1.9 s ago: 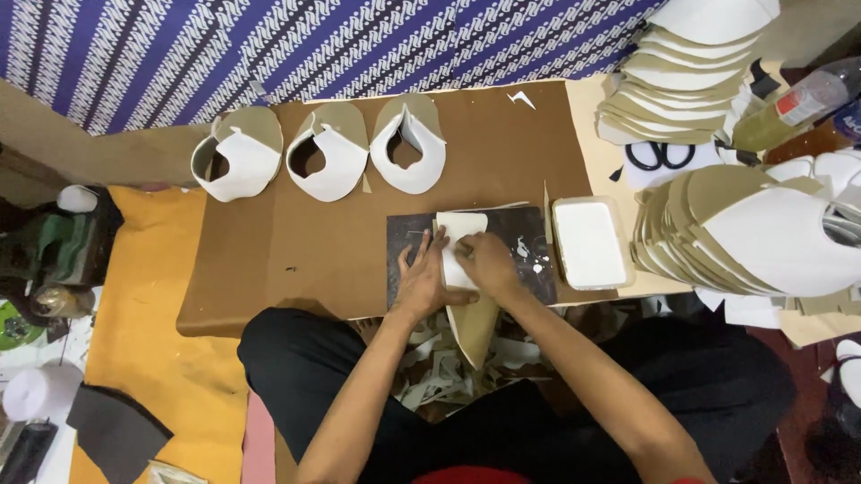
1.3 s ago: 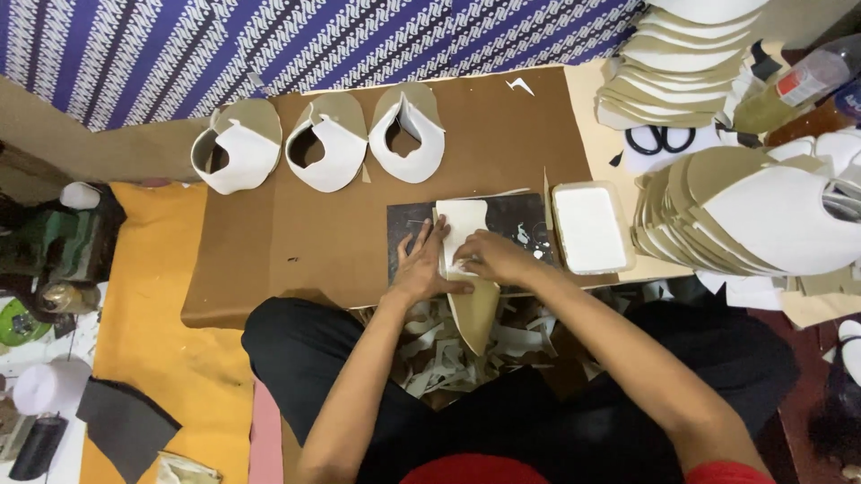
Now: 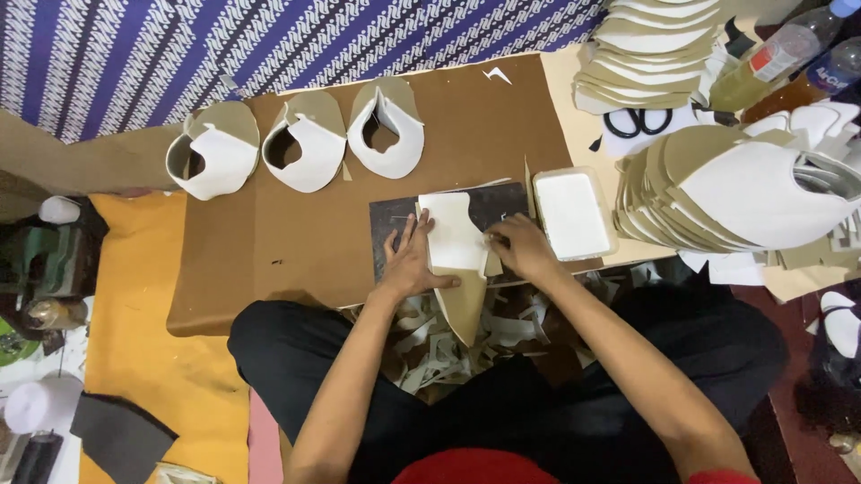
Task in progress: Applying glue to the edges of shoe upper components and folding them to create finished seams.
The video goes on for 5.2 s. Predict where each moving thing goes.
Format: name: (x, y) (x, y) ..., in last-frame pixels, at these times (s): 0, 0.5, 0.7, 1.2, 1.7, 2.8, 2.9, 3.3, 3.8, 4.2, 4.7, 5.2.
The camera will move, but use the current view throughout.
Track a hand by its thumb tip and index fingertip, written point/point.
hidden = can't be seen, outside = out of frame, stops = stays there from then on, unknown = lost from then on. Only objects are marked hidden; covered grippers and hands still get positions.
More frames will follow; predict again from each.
small glue sponge: (490, 239) (475, 218) (469, 237) (487, 269) (483, 238) (433, 222) (436, 258) (434, 220) (464, 196) (453, 192) (487, 245) (477, 274)
right hand: (492, 244)/(488, 236) (480, 216)/(476, 210) (475, 241)/(470, 234) (493, 273)/(487, 263) (488, 241)/(483, 233) (443, 228)/(440, 223) (440, 257)/(438, 255) (439, 223)/(434, 219) (460, 198)/(460, 196) (452, 191)/(451, 193) (501, 239)/(487, 249) (482, 276)/(471, 271)

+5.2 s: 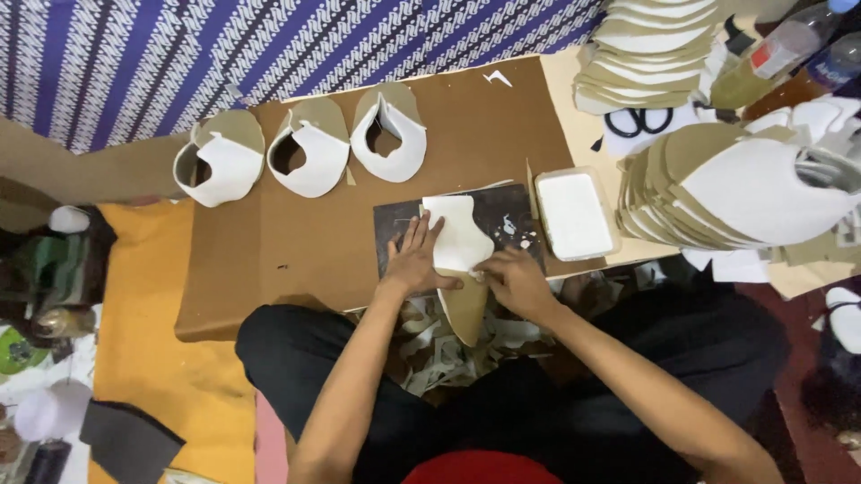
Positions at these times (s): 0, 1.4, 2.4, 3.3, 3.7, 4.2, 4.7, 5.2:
white and tan shoe upper: (461, 265) (462, 261) (446, 226) (490, 160) (472, 116) (470, 117) (473, 113) (487, 110)
small glue sponge: (480, 273) (471, 195) (479, 253) (544, 142) (518, 103) (514, 105) (515, 111) (539, 208)
left hand: (460, 283)/(441, 220) (465, 284)/(433, 218) (397, 204)/(429, 198) (448, 160)/(460, 166) (462, 120)/(427, 121) (475, 129)/(442, 126) (468, 125)/(442, 130) (489, 179)/(495, 190)
right hand: (485, 275)/(474, 270) (472, 195)/(473, 195) (487, 264)/(464, 251) (550, 144)/(541, 136) (518, 99)/(522, 100) (517, 97)/(522, 101) (516, 104)/(521, 107) (545, 213)/(546, 195)

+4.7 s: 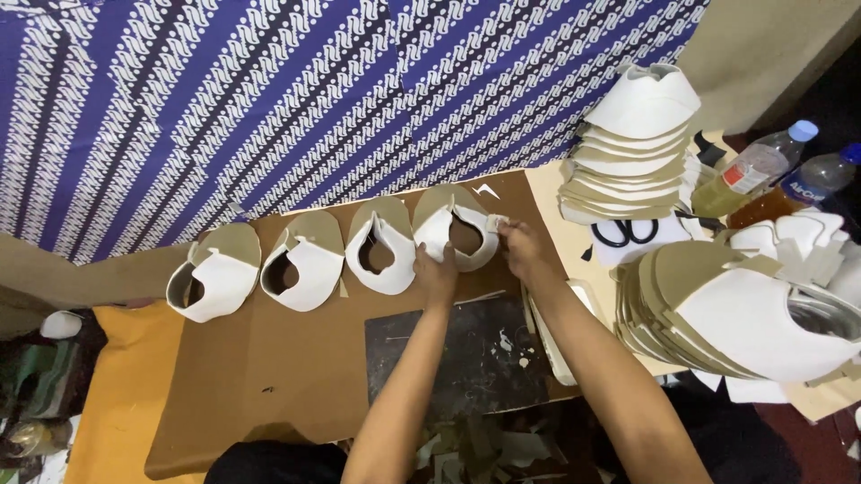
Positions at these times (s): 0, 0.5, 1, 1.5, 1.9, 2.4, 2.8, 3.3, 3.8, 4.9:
white and tan shoe upper: (751, 309) (751, 309) (751, 309) (764, 321) (703, 238) (415, 347) (413, 353) (408, 363) (420, 363) (460, 355)
small glue sponge: (496, 225) (522, 348) (491, 384) (504, 371) (523, 354) (499, 356) (477, 410) (483, 408) (517, 395) (510, 377)
left hand: (449, 242)/(425, 244) (468, 316)/(475, 326) (812, 406)/(805, 335) outside (838, 312)/(825, 289) (473, 434)/(473, 376) (381, 393)/(386, 398) (384, 378)/(405, 373) (432, 423)/(426, 382) (464, 364)/(457, 362)
right hand: (497, 219)/(503, 220) (528, 354)/(529, 332) (486, 402)/(493, 381) (499, 378)/(502, 359) (519, 361)/(523, 343) (502, 357)/(496, 340) (474, 412)/(467, 396) (486, 410)/(477, 396) (522, 376)/(506, 386) (516, 368)/(515, 358)

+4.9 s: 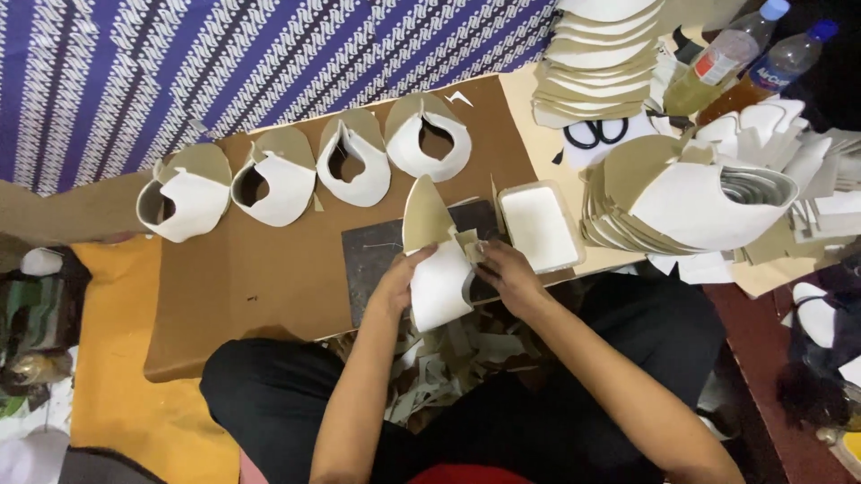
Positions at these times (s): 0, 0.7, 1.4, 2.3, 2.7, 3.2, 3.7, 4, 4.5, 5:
white and tan shoe upper: (437, 258) (422, 263) (426, 265) (424, 245) (420, 242) stops
small glue sponge: (475, 251) (457, 258) (450, 294) (440, 268) (444, 264) (437, 297) (447, 276) (538, 197) (525, 212) (530, 248)
left hand: (434, 250)/(430, 254) (426, 250)/(404, 241) (412, 239)/(375, 233) (406, 218)/(423, 203) (428, 227)/(427, 203) (410, 242)/(416, 224) (434, 291)/(407, 236) (433, 291)/(404, 230) (438, 289)/(415, 216) (439, 291)/(417, 223)
right hand: (478, 239)/(480, 238) (457, 252)/(459, 245) (446, 295)/(452, 289) (435, 268)/(444, 265) (440, 265)/(448, 260) (433, 302)/(439, 292) (451, 290)/(443, 267) (538, 206)/(532, 193) (528, 215)/(529, 209) (528, 258)/(535, 249)

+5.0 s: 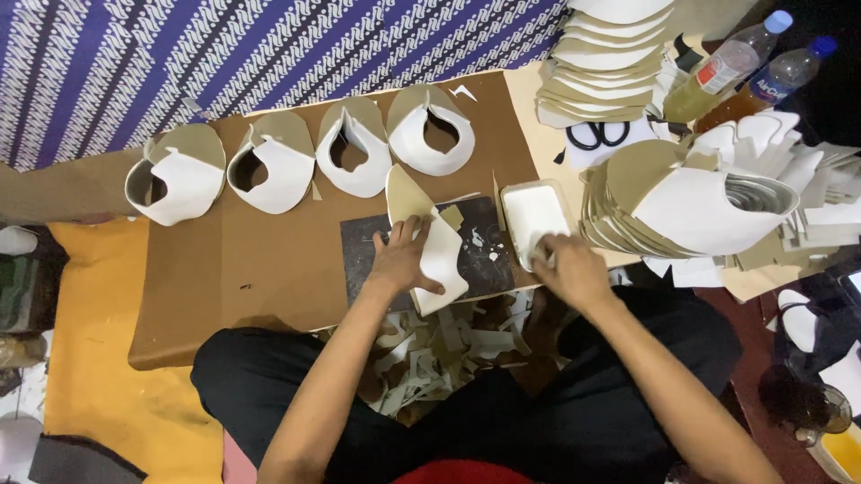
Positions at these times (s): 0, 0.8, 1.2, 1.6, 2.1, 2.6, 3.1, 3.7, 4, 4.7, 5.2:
small glue sponge: (540, 254) (445, 222) (456, 235) (436, 212) (432, 218) (450, 233) (429, 223) (450, 267) (451, 231) (446, 240) (458, 287)
left hand: (447, 294)/(426, 224) (448, 290)/(426, 226) (446, 292)/(425, 227) (446, 292)/(425, 228) (447, 292)/(424, 226) (448, 291)/(423, 228) (442, 289)/(416, 230) (445, 290)/(418, 230) (443, 288)/(419, 231) (443, 304)/(417, 235) (443, 278)/(419, 242)
right hand: (537, 264)/(544, 256) (444, 225)/(449, 221) (453, 238)/(457, 232) (438, 211)/(432, 210) (437, 213)/(433, 211) (455, 233)/(451, 237) (428, 219)/(433, 227) (449, 272)/(450, 271) (448, 234)/(448, 233) (448, 241)/(442, 241) (463, 281)/(457, 291)

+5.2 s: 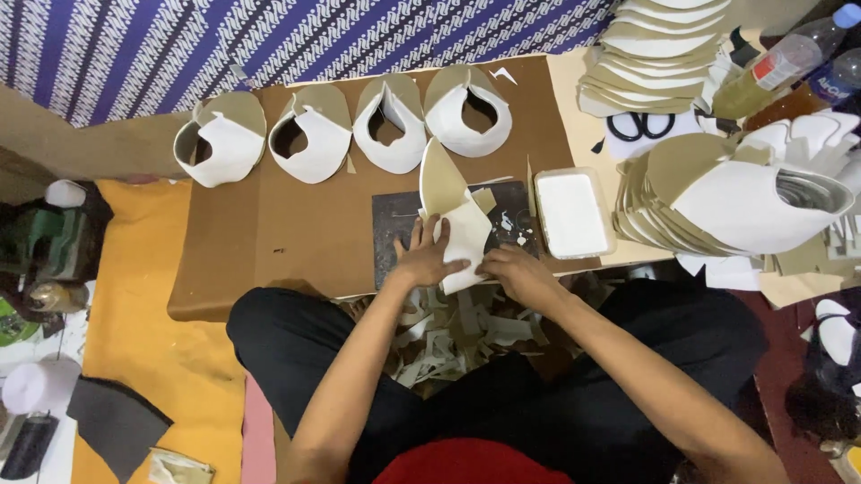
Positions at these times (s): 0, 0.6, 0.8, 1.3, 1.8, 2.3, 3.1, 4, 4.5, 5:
small glue sponge: (483, 270) (492, 268) (476, 265) (475, 228) (486, 245) (500, 264) (479, 253) (583, 194) (516, 220) (436, 213)
left hand: (468, 261)/(444, 224) (472, 278)/(445, 222) (470, 278)/(445, 221) (469, 277)/(449, 222) (467, 278)/(448, 224) (467, 277)/(450, 222) (468, 280)/(449, 226) (470, 281)/(451, 254) (455, 301)/(454, 259) (454, 286)/(458, 257)
right hand: (489, 264)/(482, 274) (495, 271)/(493, 264) (484, 274)/(483, 266) (483, 219)/(474, 221) (496, 247)/(489, 254) (507, 264)/(494, 264) (480, 253)/(477, 252) (583, 198)/(586, 192) (527, 230)/(525, 220) (432, 214)/(433, 215)

